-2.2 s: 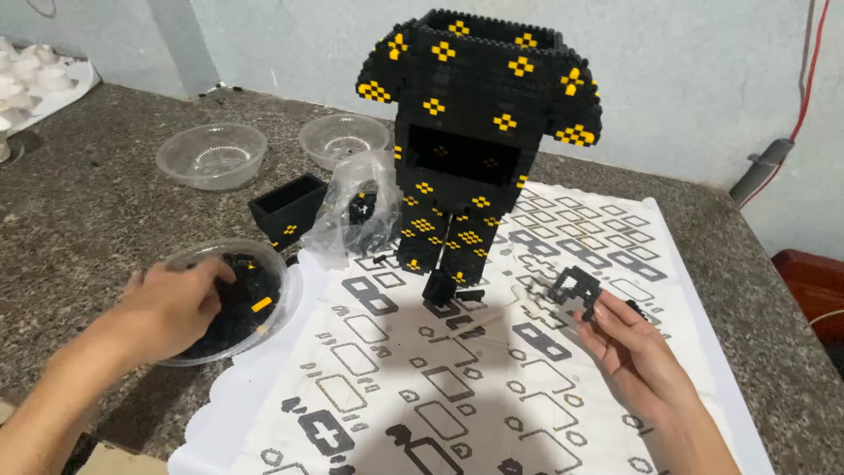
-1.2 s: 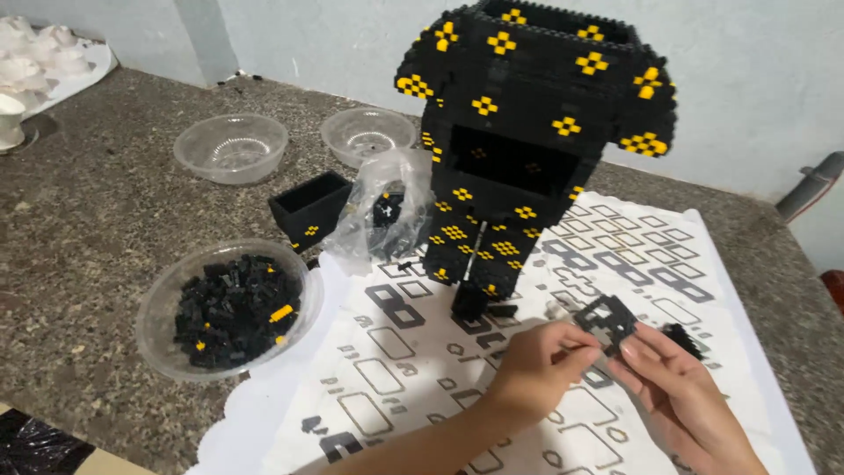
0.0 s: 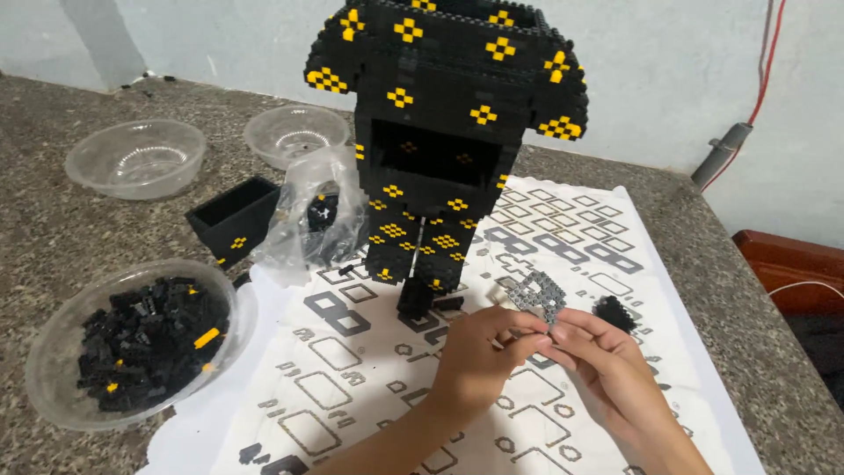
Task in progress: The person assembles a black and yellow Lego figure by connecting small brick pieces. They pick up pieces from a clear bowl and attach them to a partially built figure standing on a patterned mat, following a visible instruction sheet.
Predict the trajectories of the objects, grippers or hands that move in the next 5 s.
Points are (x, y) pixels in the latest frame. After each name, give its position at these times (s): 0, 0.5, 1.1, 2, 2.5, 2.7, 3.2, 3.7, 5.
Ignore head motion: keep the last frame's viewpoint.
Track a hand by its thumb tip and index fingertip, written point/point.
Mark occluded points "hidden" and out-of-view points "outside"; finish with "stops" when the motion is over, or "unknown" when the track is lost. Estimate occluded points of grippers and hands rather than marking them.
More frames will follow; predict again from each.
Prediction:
right hand: (558, 333)/(555, 316) (556, 334)/(550, 317) (558, 338)/(555, 321) (558, 340)/(552, 321) (556, 342)/(550, 322) (555, 335)/(548, 325) stops

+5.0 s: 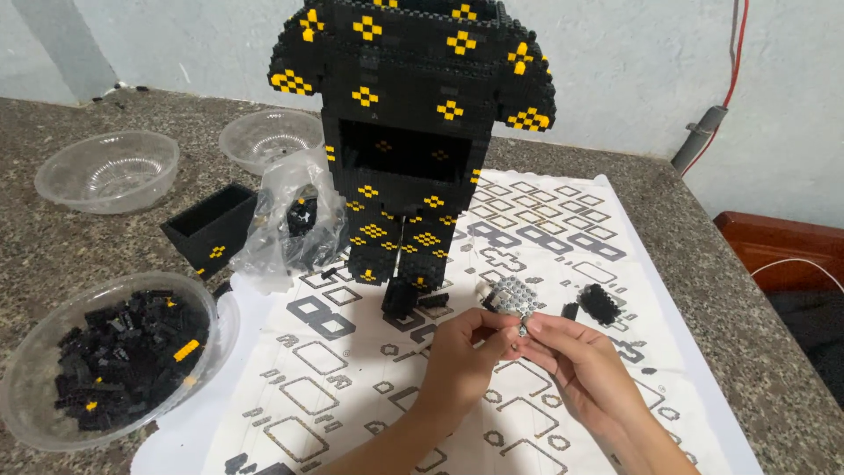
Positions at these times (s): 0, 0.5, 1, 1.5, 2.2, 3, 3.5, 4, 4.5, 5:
left hand: (513, 328)/(518, 323) (509, 330)/(513, 327) (511, 328)/(513, 325) (514, 319)/(517, 313) (515, 320)/(519, 313) (515, 321)/(518, 316) (512, 323)/(499, 298) (514, 325)/(505, 303) (520, 327)/(514, 316) (520, 327)/(506, 306)

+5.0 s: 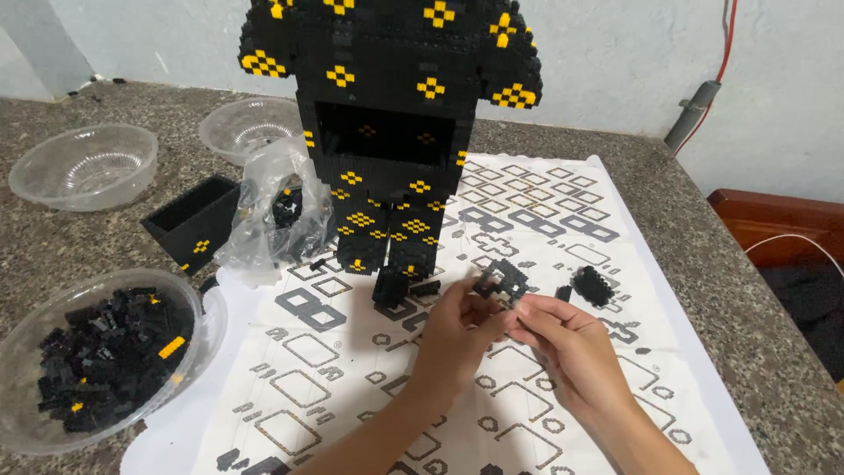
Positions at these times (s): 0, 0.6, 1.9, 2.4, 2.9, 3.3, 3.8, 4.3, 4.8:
small black brick frame assembly: (501, 281) (514, 286) (499, 308) (498, 303) (499, 314) (495, 316) (497, 319) stops
small white plastic hammer: hidden hidden (523, 311) (508, 329) (501, 307) (496, 299) (498, 298) (524, 319) (521, 313)
left hand: (512, 312)/(498, 291) (436, 315)/(445, 308) (504, 316)/(506, 325) (490, 331)/(486, 339) (483, 310)/(487, 314) (480, 305)/(481, 307) (482, 308)/(483, 312) (506, 320)/(512, 317) (502, 323)/(506, 314)
right hand: (520, 309)/(516, 303) (532, 300)/(535, 289) (533, 318)/(507, 298) (537, 321)/(510, 291) (506, 334)/(514, 281) (507, 334)/(510, 279) (508, 337)/(509, 281) (519, 348)/(503, 294) (516, 348)/(506, 292)

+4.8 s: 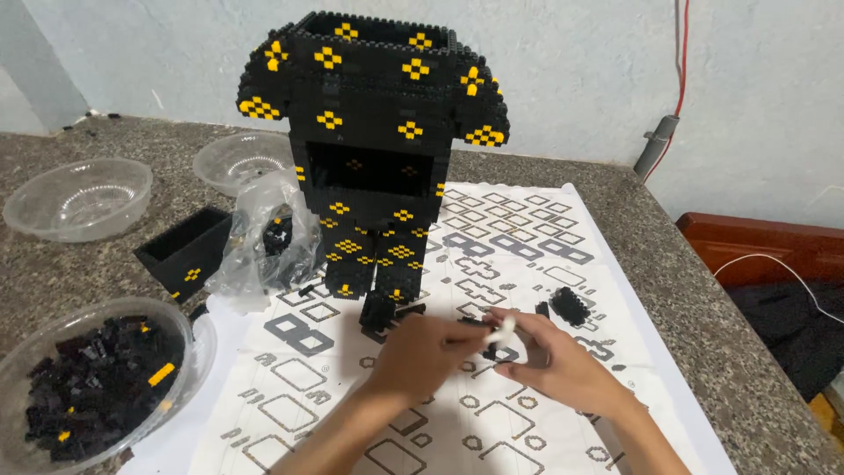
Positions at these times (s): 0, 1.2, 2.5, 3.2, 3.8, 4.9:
small white plastic hammer: (501, 332) (478, 301) (477, 287) (483, 314) (503, 315) (491, 319)
left hand: (484, 343)/(487, 334) (462, 309)/(468, 295) (453, 310)/(472, 278) (461, 336)/(479, 301) (477, 337)/(499, 303) (465, 331)/(485, 308)

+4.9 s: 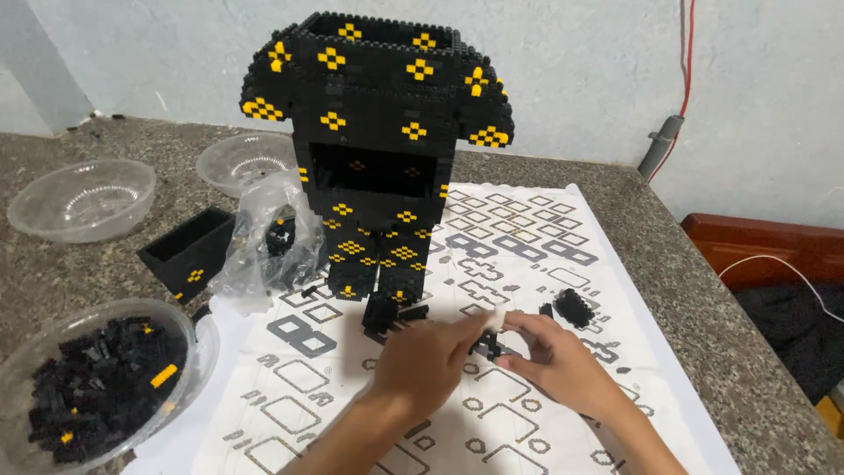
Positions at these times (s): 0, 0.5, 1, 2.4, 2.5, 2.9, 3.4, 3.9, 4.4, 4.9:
small black brick frame assembly: (488, 343) (485, 340) (483, 339) (494, 315) (489, 312) (487, 312) (493, 312) (498, 312) (499, 313) (505, 298)
small white plastic hammer: (494, 322) (503, 337) (476, 306) (470, 348) stops
left hand: (469, 334)/(489, 311) (480, 346)/(499, 334) (459, 332)/(475, 294) (475, 319)/(462, 347) (465, 312)/(457, 342) (460, 308)/(471, 312) (461, 310)/(470, 305) (464, 310)/(473, 304) (462, 319)/(470, 310) (109, 364)/(145, 340)
right hand: (498, 358)/(492, 320) (495, 367)/(489, 316) (494, 358)/(494, 309) (520, 329)/(519, 304) (525, 324)/(515, 306) (523, 332)/(513, 313) (529, 328)/(518, 310) (528, 333)/(516, 330) (524, 326)/(516, 334) (526, 318)/(516, 320)

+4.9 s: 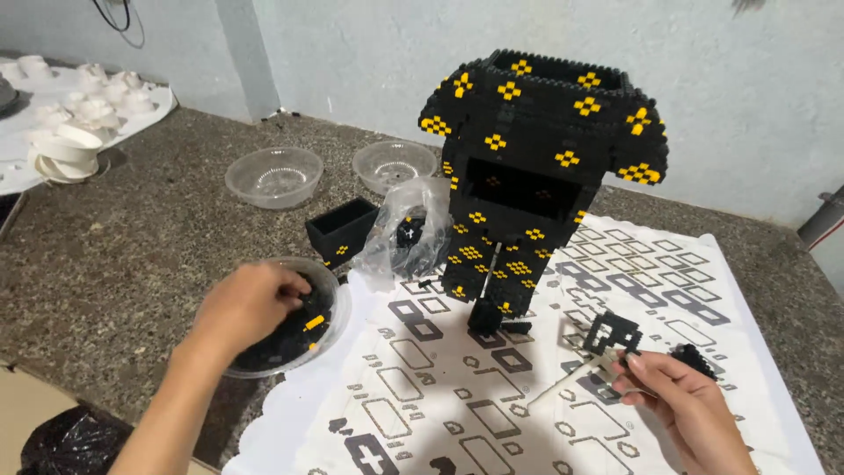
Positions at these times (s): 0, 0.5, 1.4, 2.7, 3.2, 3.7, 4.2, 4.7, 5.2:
left hand: (284, 304)/(306, 294) (317, 306)/(319, 303) (606, 347)/(615, 332) (604, 351)/(608, 341) (602, 350)/(608, 341) (601, 350)/(609, 344) (601, 353)/(607, 347) (599, 355)/(606, 348) (601, 359)/(604, 357)
right hand: (634, 360)/(621, 360) (638, 360)/(619, 357) (625, 366)/(622, 356) (614, 371)/(616, 362) (613, 372)/(615, 363) (611, 372)/(613, 365) (610, 372)/(611, 366) (608, 373)/(610, 365) (606, 378)/(609, 367)

